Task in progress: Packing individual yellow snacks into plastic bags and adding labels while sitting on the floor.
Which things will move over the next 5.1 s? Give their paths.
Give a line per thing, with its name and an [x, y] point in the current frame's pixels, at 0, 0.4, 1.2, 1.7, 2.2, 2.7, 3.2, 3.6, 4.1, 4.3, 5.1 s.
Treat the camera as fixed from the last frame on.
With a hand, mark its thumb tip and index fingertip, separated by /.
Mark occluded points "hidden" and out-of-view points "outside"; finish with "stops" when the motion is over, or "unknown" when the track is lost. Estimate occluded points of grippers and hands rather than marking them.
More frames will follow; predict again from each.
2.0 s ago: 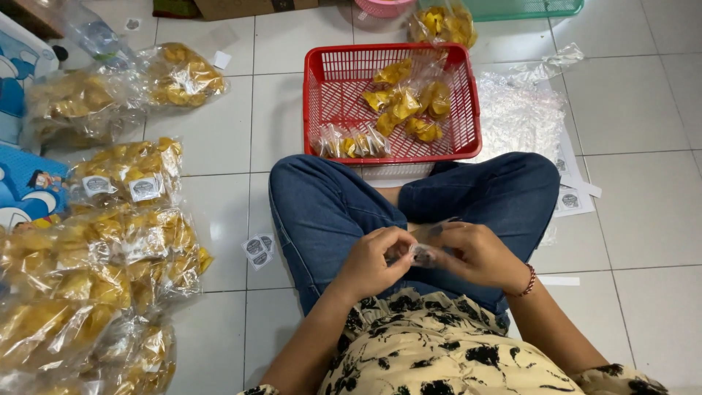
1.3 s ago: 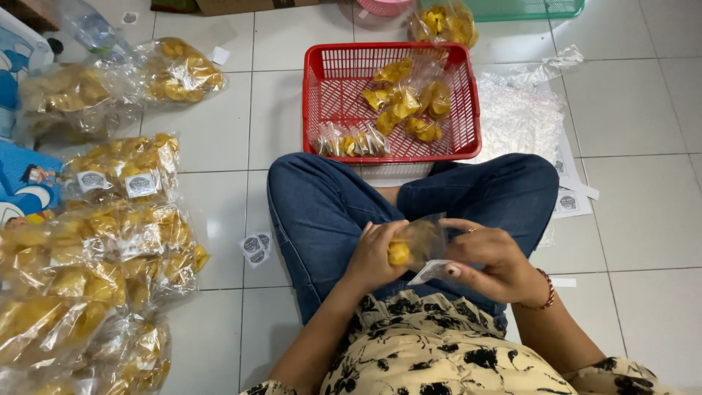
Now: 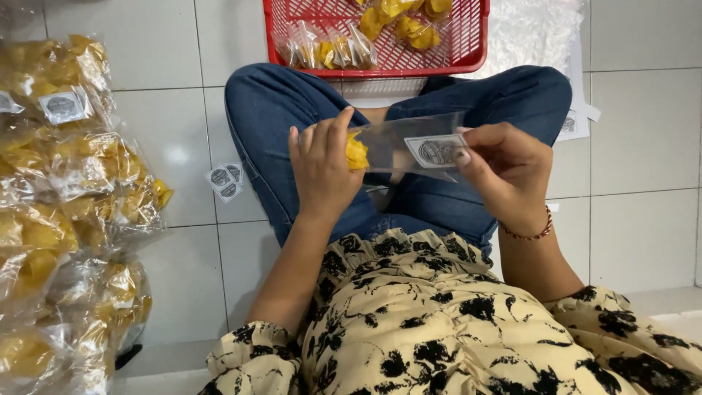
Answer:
white printed paper label: [437, 151] [389, 165] [422, 148] [427, 142] [425, 140] [413, 143] [415, 139] [406, 145] [410, 145] [409, 145] [406, 152]
left hand: [359, 157]/[350, 111] [353, 157]/[353, 112] [368, 167]/[345, 120] [379, 164]/[348, 125] [380, 164]/[350, 125] [377, 163]/[359, 128] [344, 149]/[358, 121] [373, 164]/[364, 127] [379, 171]/[366, 128] [378, 169]/[366, 128] [363, 162]/[371, 128]
right hand: [454, 152]/[455, 142] [425, 195]/[406, 166] [452, 141]/[447, 145] [442, 134]/[437, 125] [447, 138]/[445, 134] [426, 145]/[422, 132] [429, 140]/[430, 131] [434, 144]/[427, 130] [433, 150]/[434, 143] [430, 146]/[433, 139] [425, 144]/[425, 136]

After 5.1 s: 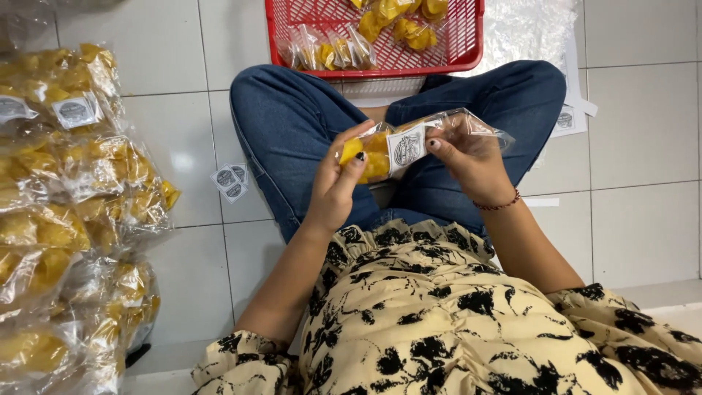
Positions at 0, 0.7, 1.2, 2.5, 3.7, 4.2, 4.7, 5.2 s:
clear bag of yellow chips: [404, 145] [405, 146] [399, 153] [419, 161] [407, 111] [408, 113] [396, 97] [438, 64]
white printed paper label: [406, 147] [393, 155] [350, 163] hidden hidden hidden hidden hidden
left hand: [363, 157]/[370, 123] [368, 161]/[376, 125] [316, 150]/[333, 130] [408, 157]/[411, 136] [402, 139]/[398, 86] [402, 138]/[406, 86] [391, 126]/[397, 85] [318, 57]/[322, 44]
right hand: [426, 140]/[425, 131] [413, 155]/[427, 134] [514, 157]/[514, 150] [442, 151]/[439, 127] [419, 133]/[419, 110] [435, 130]/[410, 101] [411, 118]/[403, 93] [431, 79]/[441, 57]

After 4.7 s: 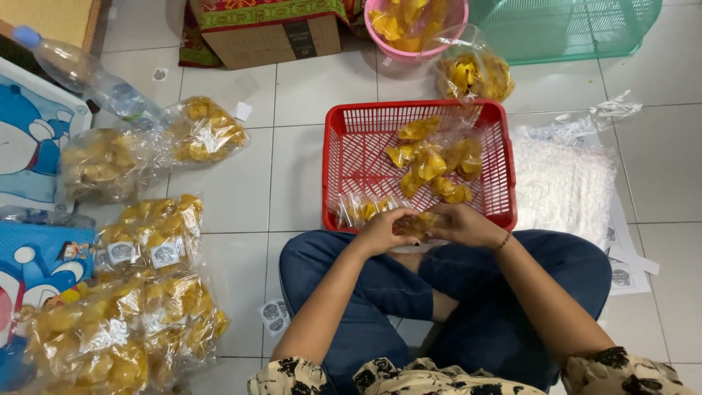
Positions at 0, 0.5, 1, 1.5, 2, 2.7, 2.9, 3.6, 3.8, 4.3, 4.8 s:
clear bag of yellow chips: [419, 224] [453, 198] [413, 217] [418, 218] [416, 218] [423, 218] stops
left hand: [417, 245]/[419, 215] [362, 196]/[365, 188] [389, 229]/[391, 208] [389, 235]/[392, 204] [385, 243]/[394, 204] [388, 244]/[397, 194] [389, 244]/[397, 202] [392, 242]/[397, 200] stops
right hand: [431, 240]/[424, 221] [449, 210]/[456, 194] [419, 224]/[429, 209] [427, 227]/[424, 210] [422, 232]/[424, 212] [429, 219]/[428, 206] stops

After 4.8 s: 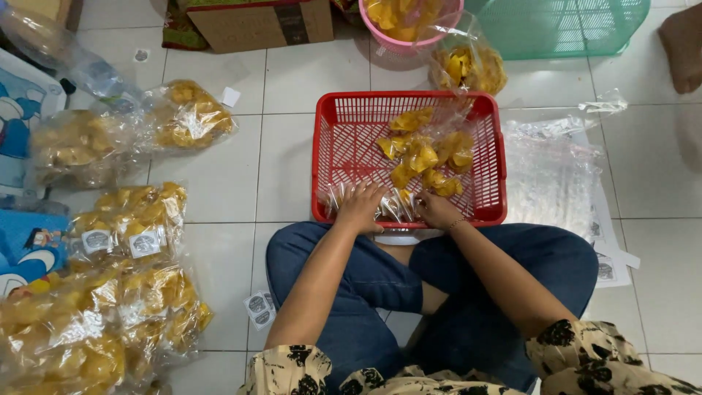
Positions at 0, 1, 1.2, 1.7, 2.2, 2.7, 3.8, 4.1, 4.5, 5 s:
clear bag of yellow chips: [410, 203] [412, 207] [412, 208] [411, 209] [411, 209] [411, 207] [394, 184] stops
white printed paper label: [257, 304] [257, 304] [257, 304] [257, 304] [257, 304] [257, 304] [257, 304] [257, 304] [255, 294] [254, 284]
left hand: [380, 232]/[384, 188] [383, 236]/[387, 199] [384, 236]/[385, 199] [384, 236]/[386, 199] [382, 237]/[384, 201] [383, 234]/[384, 199] [372, 205]/[376, 190] [328, 195]/[330, 183] [262, 263]/[253, 254] [265, 294]/[244, 289]
right hand: [417, 209]/[417, 200] [418, 216]/[418, 206] [418, 217]/[418, 206] [420, 218]/[419, 205] [419, 219]/[417, 206] [419, 217]/[417, 205] [422, 204]/[421, 196] [414, 206]/[411, 203] [411, 216]/[409, 206] [408, 221]/[408, 202]

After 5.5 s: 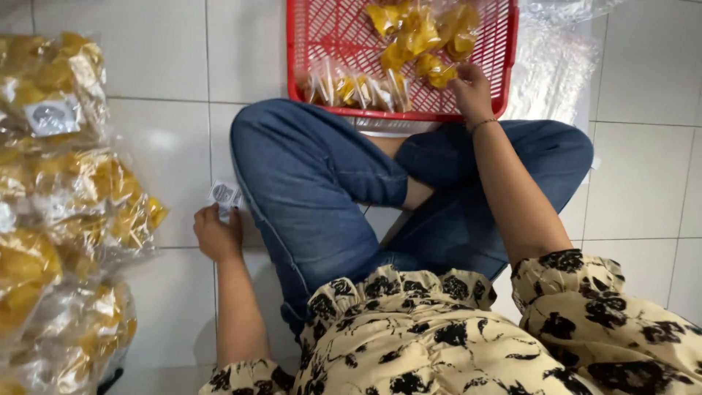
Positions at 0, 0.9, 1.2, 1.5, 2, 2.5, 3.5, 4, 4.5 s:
clear bag of yellow chips: [437, 71] [442, 69] [471, 54] [500, 54] [540, 146] [496, 259] [459, 244] [463, 266] [449, 255]
white printed paper label: [225, 196] [221, 198] [193, 197] [215, 202] [235, 202] [460, 279] [535, 233] [589, 262] [595, 257]
left hand: [232, 212]/[217, 206] [221, 213]/[213, 209] [207, 212]/[198, 211] [221, 207]/[198, 192] [237, 204]/[210, 184] [423, 230]/[421, 199] [433, 252]/[426, 211] [430, 282]/[418, 209] [398, 236]/[388, 195]
right hand: [453, 86]/[457, 68] [464, 59]/[459, 65] [463, 57]/[484, 45] [491, 64]/[514, 47] [542, 136]/[547, 130] [479, 219]/[490, 174] [510, 216]/[513, 174] [525, 227]/[560, 204] [571, 219]/[576, 191]

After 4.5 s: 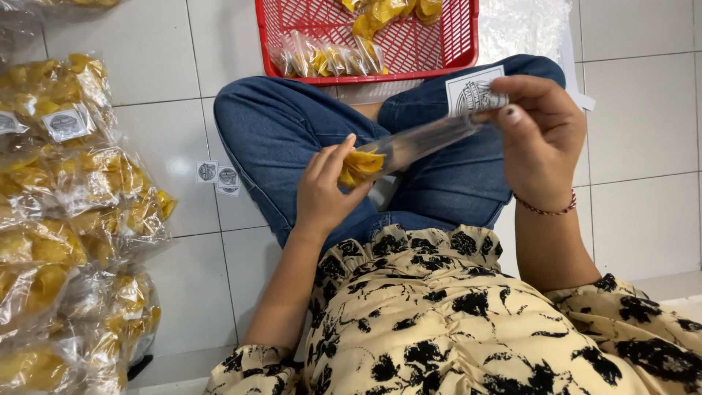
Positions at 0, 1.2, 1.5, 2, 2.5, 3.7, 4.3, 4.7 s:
clear bag of yellow chips: [389, 156] [388, 163] [388, 162] [393, 168] [393, 172] [408, 175] [392, 162] [391, 164]
white printed paper label: [476, 92] [477, 136] [481, 132] [496, 92] [452, 128] [459, 94] [473, 120] [481, 116]
left hand: [370, 178]/[352, 135] [366, 187]/[352, 139] [365, 188]/[354, 142] [367, 196]/[363, 146] [378, 205]/[366, 144] [381, 215]/[382, 166] [365, 197]/[361, 148] [365, 199]/[362, 149]
right hand: [504, 111]/[503, 84] [503, 135]/[508, 120] [514, 125]/[521, 114] [521, 84]/[536, 76] [461, 136]/[460, 134] [467, 102]/[470, 98] [491, 118]/[493, 93] [499, 112]/[505, 88]

